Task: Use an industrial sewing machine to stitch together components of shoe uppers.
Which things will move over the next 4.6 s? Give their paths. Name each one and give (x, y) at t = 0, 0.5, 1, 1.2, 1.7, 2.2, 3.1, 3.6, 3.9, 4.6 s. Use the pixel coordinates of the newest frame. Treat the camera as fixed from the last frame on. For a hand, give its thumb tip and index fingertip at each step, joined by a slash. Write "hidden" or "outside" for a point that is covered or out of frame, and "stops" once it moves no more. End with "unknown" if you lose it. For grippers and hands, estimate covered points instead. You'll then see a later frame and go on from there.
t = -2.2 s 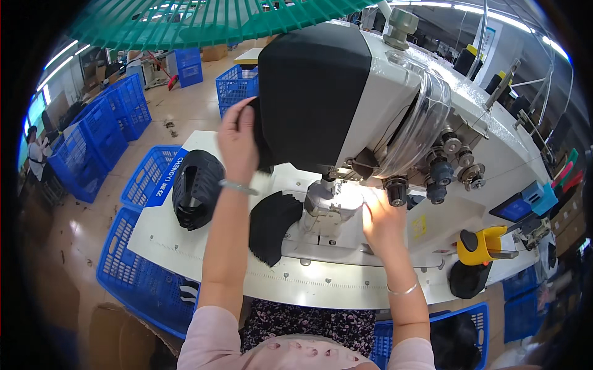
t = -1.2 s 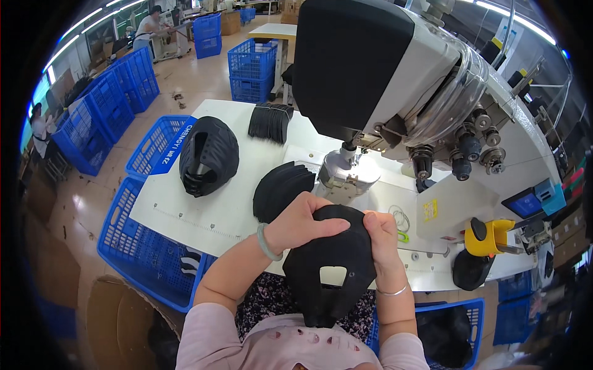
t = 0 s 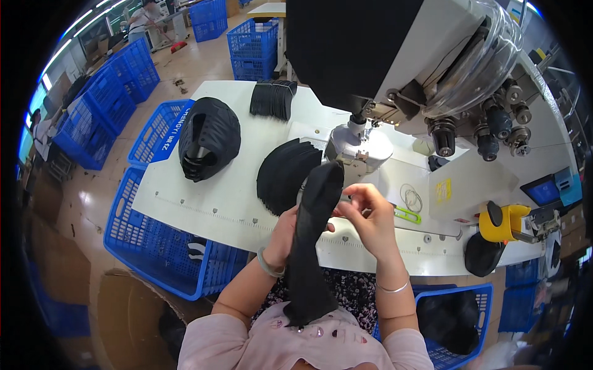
black shoe upper: (310, 240) (303, 250) (298, 259) (298, 259) (288, 257) (243, 226) (210, 138) stops
black shoe upper: (483, 256) (483, 256) (483, 256) (483, 256) (483, 256) (483, 256) (483, 256) (483, 256) (478, 258) (508, 297)
left hand: (309, 216)/(328, 204) (304, 218)/(334, 213) (299, 229)/(332, 233) (299, 233)/(333, 235) (296, 229)/(339, 229) (227, 192)/(236, 166) (137, 196)/(124, 199) (224, 192)/(172, 172) (252, 192)/(189, 165) (230, 246)/(209, 215)
right hand: (341, 203)/(346, 195) (337, 212)/(341, 218) (338, 221)/(347, 230) (337, 223)/(345, 230) (340, 224)/(353, 234) (346, 222)/(350, 226) (395, 241)/(396, 245) (498, 258)/(499, 261) (490, 258)/(495, 257) (503, 302)/(507, 292)

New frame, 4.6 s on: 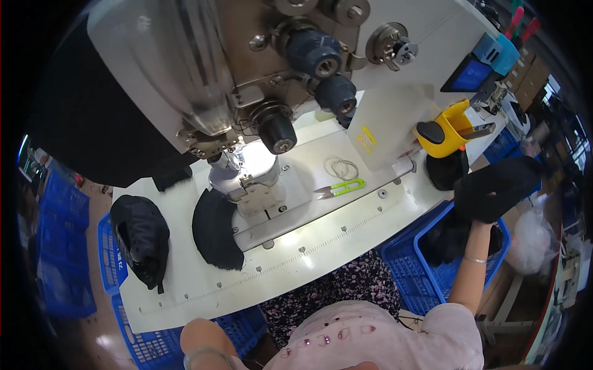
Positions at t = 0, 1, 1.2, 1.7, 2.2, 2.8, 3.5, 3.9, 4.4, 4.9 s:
black shoe upper: (497, 189) (259, 208) (258, 206) (262, 203) (261, 199) (258, 198) (256, 197) (255, 189) (269, 195) (272, 189)
curved black fabric strip: (212, 229) (221, 251) (223, 247) (221, 242) (220, 237) (221, 234) (220, 236) (225, 230) (235, 234) (243, 228)
left hand: (207, 327)/(177, 312) (236, 233)/(228, 195) (248, 227)/(246, 203) (244, 217)/(244, 197) (244, 211)/(243, 191) (238, 211)/(241, 188) (240, 212)/(240, 193) (240, 206)/(238, 185) (240, 206)/(238, 188) (246, 207)/(239, 188)
right hand: (496, 192)/(494, 180) (308, 199)/(271, 193) (302, 198)/(274, 190) (307, 194)/(275, 186) (313, 191)/(278, 182) (306, 188)/(268, 185) (301, 183)/(264, 178) (300, 180)/(267, 170) (275, 200)/(263, 171) (277, 196)/(261, 168)

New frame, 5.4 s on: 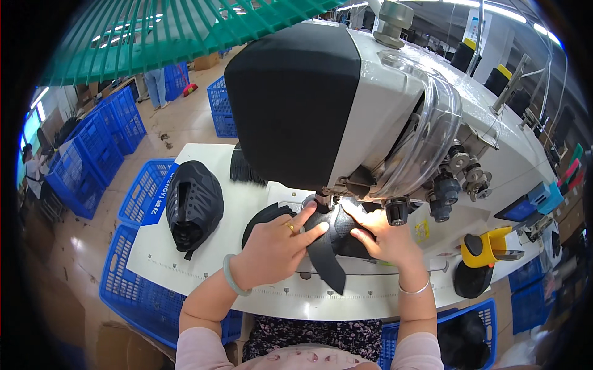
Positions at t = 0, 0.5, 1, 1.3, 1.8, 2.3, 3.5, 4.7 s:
black shoe upper: (350, 231) (352, 226) (353, 216) (351, 215) (350, 213) (352, 210) stops
curved black fabric strip: (321, 250) (331, 247) (339, 237) (340, 239) (340, 247) (340, 240) (339, 237) (340, 233)
left hand: (300, 246)/(322, 227) (303, 245)/(325, 227) (311, 236)/(326, 220) (314, 236)/(323, 220) (314, 246)/(327, 227) (312, 235)/(328, 219) stops
right hand: (349, 232)/(353, 223) (354, 237)/(349, 204) (355, 241)/(347, 233) (348, 251)/(340, 236) (348, 249)/(343, 237) (348, 238)/(344, 228) (349, 241)/(340, 222) (351, 250)/(341, 222)

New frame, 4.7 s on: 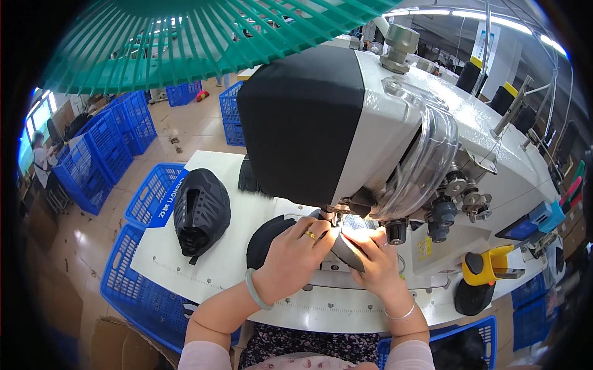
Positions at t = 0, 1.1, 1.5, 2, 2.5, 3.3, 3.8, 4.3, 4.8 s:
left hand: (314, 250)/(334, 234) (318, 249)/(328, 239) (319, 250)/(330, 236) (317, 247)/(330, 231) (324, 236)/(329, 226) (318, 243)/(332, 233) stops
right hand: (353, 265)/(344, 238) (348, 264)/(342, 248) (353, 267)/(343, 247) (350, 263)/(344, 246) (339, 261)/(337, 245) (344, 266)/(340, 252) stops

